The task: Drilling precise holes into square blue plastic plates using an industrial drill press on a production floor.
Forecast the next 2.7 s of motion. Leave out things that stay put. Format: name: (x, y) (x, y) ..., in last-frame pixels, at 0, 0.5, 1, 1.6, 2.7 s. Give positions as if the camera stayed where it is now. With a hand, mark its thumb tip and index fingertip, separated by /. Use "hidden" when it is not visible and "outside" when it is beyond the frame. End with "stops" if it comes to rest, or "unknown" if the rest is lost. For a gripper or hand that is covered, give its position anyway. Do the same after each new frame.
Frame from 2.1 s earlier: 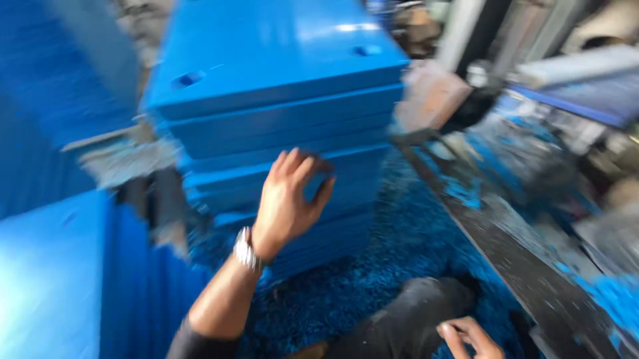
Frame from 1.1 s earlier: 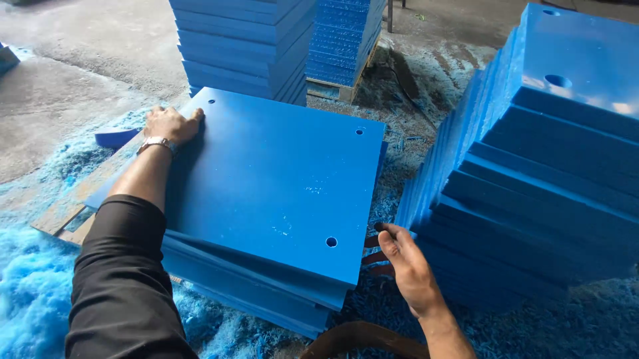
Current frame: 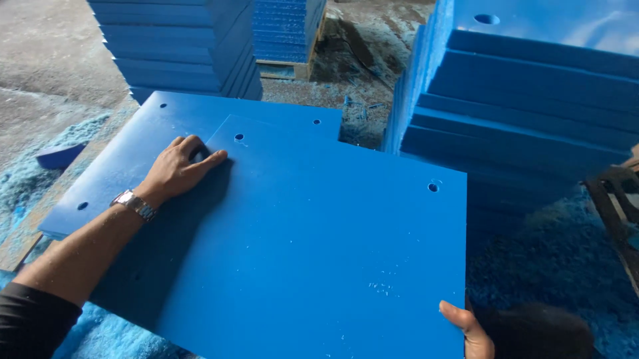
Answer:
square blue plastic plate: (300, 257) (392, 271) (442, 306) outside outside
left hand: (222, 153)/(204, 152) (351, 150)/(333, 137) (416, 182)/(411, 176) (473, 235)/(461, 233) (534, 271)/(529, 269)

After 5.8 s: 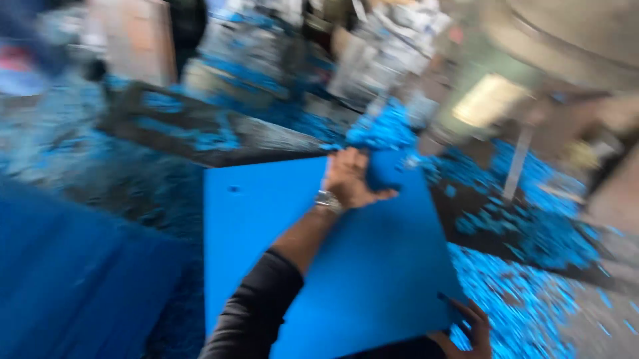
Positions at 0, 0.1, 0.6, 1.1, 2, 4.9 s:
square blue plastic plate: (327, 259) (328, 255) (322, 246) stops
metal drill press feed handle: (534, 112) (534, 112) (534, 112) (534, 112) (530, 89) (528, 88)
left hand: (397, 187)/(369, 148) (398, 187)/(370, 144) (391, 181)/(362, 135) (390, 182)/(359, 136) stops
right hand: (427, 336)/(453, 306) (427, 334)/(453, 303) (511, 292)/(526, 256) outside (482, 191)/(479, 186) outside

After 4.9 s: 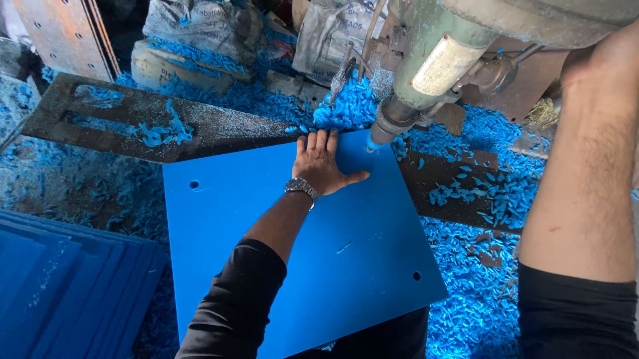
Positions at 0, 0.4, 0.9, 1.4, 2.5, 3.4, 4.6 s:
right hand: outside outside outside outside outside outside outside/(633, 40)

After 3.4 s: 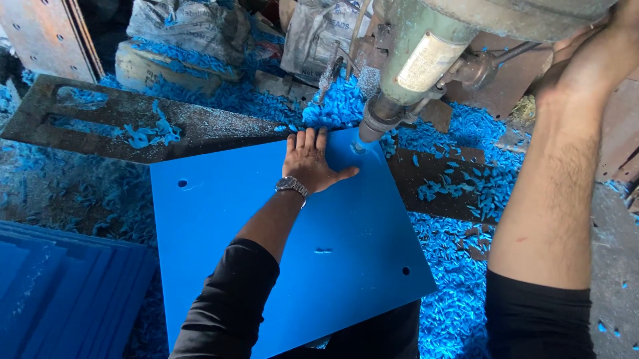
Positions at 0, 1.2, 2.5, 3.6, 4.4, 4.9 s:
right hand: outside (638, 9)/(599, 38) (625, 25)/(607, 17) (628, 33)/(602, 43) (633, 45)/(594, 53) (625, 53)/(595, 58)

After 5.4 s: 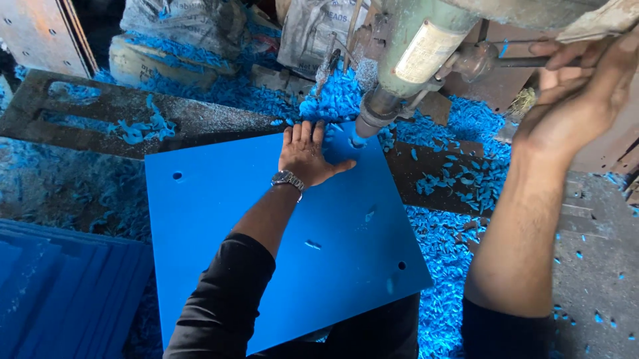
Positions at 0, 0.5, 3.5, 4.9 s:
right hand: (630, 45)/(607, 24) (622, 51)/(594, 46) (572, 91)/(552, 83) (606, 99)/(569, 100)

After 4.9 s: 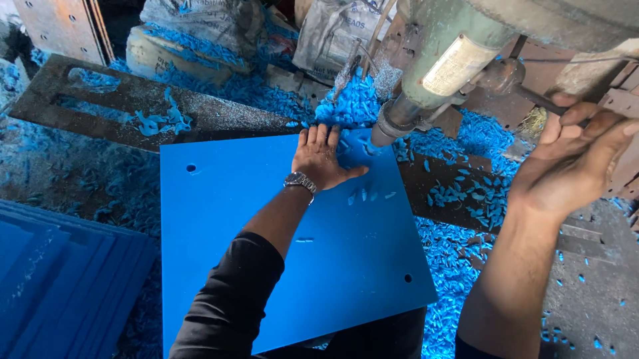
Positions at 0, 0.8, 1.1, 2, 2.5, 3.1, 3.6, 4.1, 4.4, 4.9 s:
square blue plastic plate: (293, 237) (292, 238) (291, 237) (291, 237) (290, 237) (289, 238) (291, 237) (291, 241) (290, 246) (286, 311)
left hand: (365, 172)/(334, 127) (363, 172)/(333, 127) (364, 172)/(333, 126) (362, 172)/(333, 127) (363, 171)/(333, 126) (362, 171)/(333, 126) (362, 171)/(332, 125) (364, 172)/(333, 126) (365, 178)/(335, 131) (381, 263)/(363, 201)
right hand: (633, 132)/(594, 130) (630, 140)/(588, 142) (624, 142)/(581, 148) (615, 144)/(575, 151) (605, 151)/(566, 154) (607, 153)/(565, 158) (604, 152)/(565, 154) (546, 40)/(529, 33) (483, 149)/(469, 165) (391, 246)/(397, 238)

